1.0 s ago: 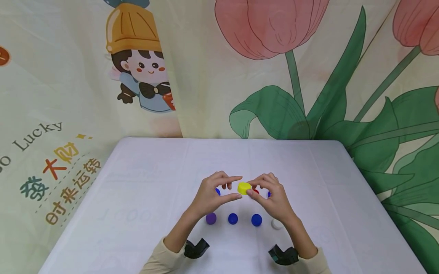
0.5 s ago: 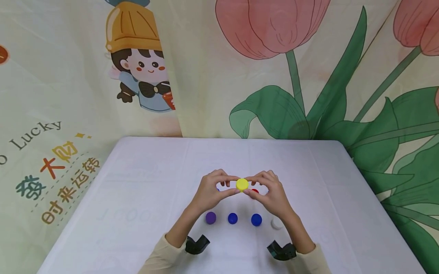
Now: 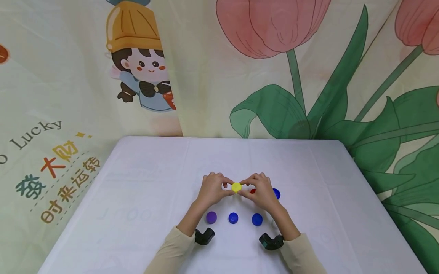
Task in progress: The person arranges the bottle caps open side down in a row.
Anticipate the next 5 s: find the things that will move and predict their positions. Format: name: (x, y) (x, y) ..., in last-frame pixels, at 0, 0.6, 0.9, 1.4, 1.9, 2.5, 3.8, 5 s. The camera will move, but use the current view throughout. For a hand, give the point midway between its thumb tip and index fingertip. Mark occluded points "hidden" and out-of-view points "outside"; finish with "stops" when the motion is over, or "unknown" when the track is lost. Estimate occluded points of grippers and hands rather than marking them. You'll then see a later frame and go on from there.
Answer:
yellow bottle cap: (237, 187) (236, 195) stops
red bottle cap: (254, 192) (254, 192) (254, 192) (255, 194) (257, 183) (259, 182) (260, 178) (258, 183)
left hand: (223, 187) (222, 192) (233, 186) (241, 192) (243, 184) (243, 179) (244, 178) (244, 183)
right hand: (228, 187) (227, 193) (238, 188) (244, 193) (247, 184) (248, 183) (251, 180) (246, 184)

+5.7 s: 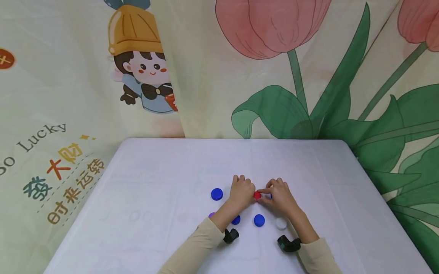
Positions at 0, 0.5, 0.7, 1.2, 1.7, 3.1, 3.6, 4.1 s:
large blue bottle cap: (276, 195) (276, 195) (276, 195) (278, 192) (279, 181) (272, 179) (268, 186) (268, 184)
left hand: (241, 195) (254, 190) (260, 192) (263, 190) (264, 180) (255, 180) (251, 184) (250, 183)
right hand: (247, 194) (261, 187) (267, 191) (267, 191) (271, 182) (264, 184) (258, 186) (259, 185)

